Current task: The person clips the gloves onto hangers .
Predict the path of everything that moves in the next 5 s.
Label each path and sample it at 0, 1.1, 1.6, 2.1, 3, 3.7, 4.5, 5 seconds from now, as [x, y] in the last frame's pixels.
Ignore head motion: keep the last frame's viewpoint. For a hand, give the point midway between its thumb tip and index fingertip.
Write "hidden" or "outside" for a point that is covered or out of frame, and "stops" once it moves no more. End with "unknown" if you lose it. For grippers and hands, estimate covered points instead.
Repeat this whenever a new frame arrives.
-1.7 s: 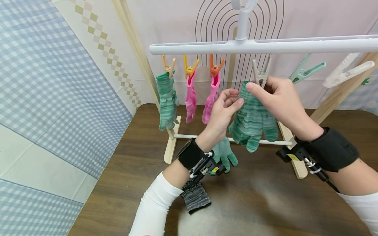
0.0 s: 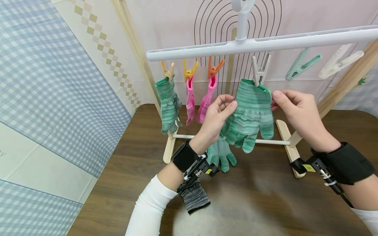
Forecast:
white plastic clip hanger: [241, 46] [241, 46] [241, 46] [239, 47] [239, 48] [235, 47] stops
left hand: [236, 102] [233, 106] [233, 107] [232, 108] [233, 107] [234, 108] [232, 108] [230, 108]
right hand: [272, 98] [283, 93] [292, 90] [297, 87] [305, 79] [307, 69] [297, 80] [291, 81]

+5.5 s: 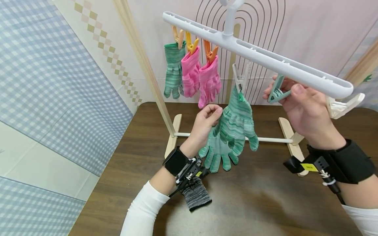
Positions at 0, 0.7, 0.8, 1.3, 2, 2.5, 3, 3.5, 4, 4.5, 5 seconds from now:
white plastic clip hanger: [228, 43] [227, 45] [227, 45] [228, 45] [227, 46] [226, 47] [224, 49] [223, 49] stops
left hand: [222, 110] [208, 119] [207, 119] [206, 123] [210, 123] [211, 123] [212, 124] [214, 126] [213, 131] stops
right hand: [283, 81] [279, 87] [278, 86] [277, 87] [274, 90] [273, 91] [269, 94] [266, 98] [264, 99] stops

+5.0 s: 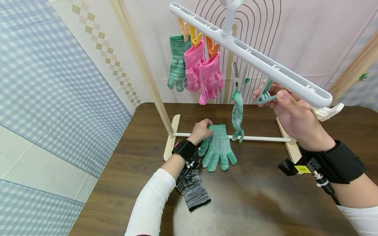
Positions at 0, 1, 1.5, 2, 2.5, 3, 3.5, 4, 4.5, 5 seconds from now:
green knit glove with grey palm: [218, 147] [216, 142] [214, 141] [214, 135] [215, 136] [216, 139] [223, 145] [231, 145] [237, 138] [240, 135]
left hand: [214, 129] [211, 121] [210, 126] [208, 125] [208, 129] [210, 131] [216, 136] [226, 136] [231, 129] [234, 125]

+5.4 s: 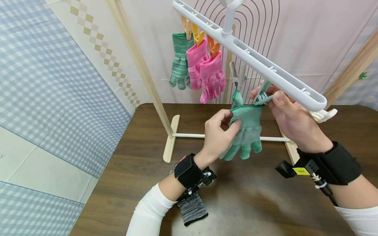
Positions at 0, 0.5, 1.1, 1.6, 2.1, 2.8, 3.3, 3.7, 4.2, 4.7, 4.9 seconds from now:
left hand: [239, 120] [242, 118] [244, 114] [244, 110] [246, 107] [247, 110] [247, 113] [246, 116] [245, 118] stops
right hand: [266, 85] [265, 82] [264, 82] [264, 81] [263, 82] [266, 89] [267, 89] [267, 89] [268, 98] [265, 110] [267, 111]

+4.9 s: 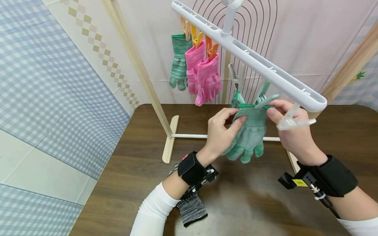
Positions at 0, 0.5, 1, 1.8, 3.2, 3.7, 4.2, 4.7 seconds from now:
left hand: [244, 116] [244, 116] [243, 116] [241, 116] [239, 116] [242, 120] [235, 126] [222, 136]
right hand: [268, 107] [275, 108] [283, 106] [298, 113] [288, 122] [285, 120] [282, 121] [281, 123]

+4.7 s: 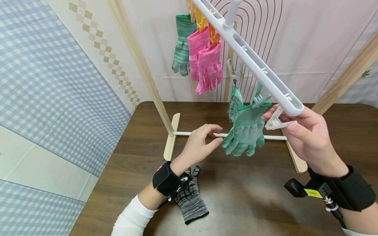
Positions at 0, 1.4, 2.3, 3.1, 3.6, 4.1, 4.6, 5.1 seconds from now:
black and grey knit glove: [190, 197] [190, 197] [194, 199] [194, 200] [197, 198] [207, 189] [216, 184] [226, 173]
left hand: [223, 134] [212, 184] [205, 195] [202, 195] [207, 190] [215, 179] [220, 171] [223, 162]
right hand: [283, 122] [279, 116] [279, 115] [280, 114] [279, 115] stops

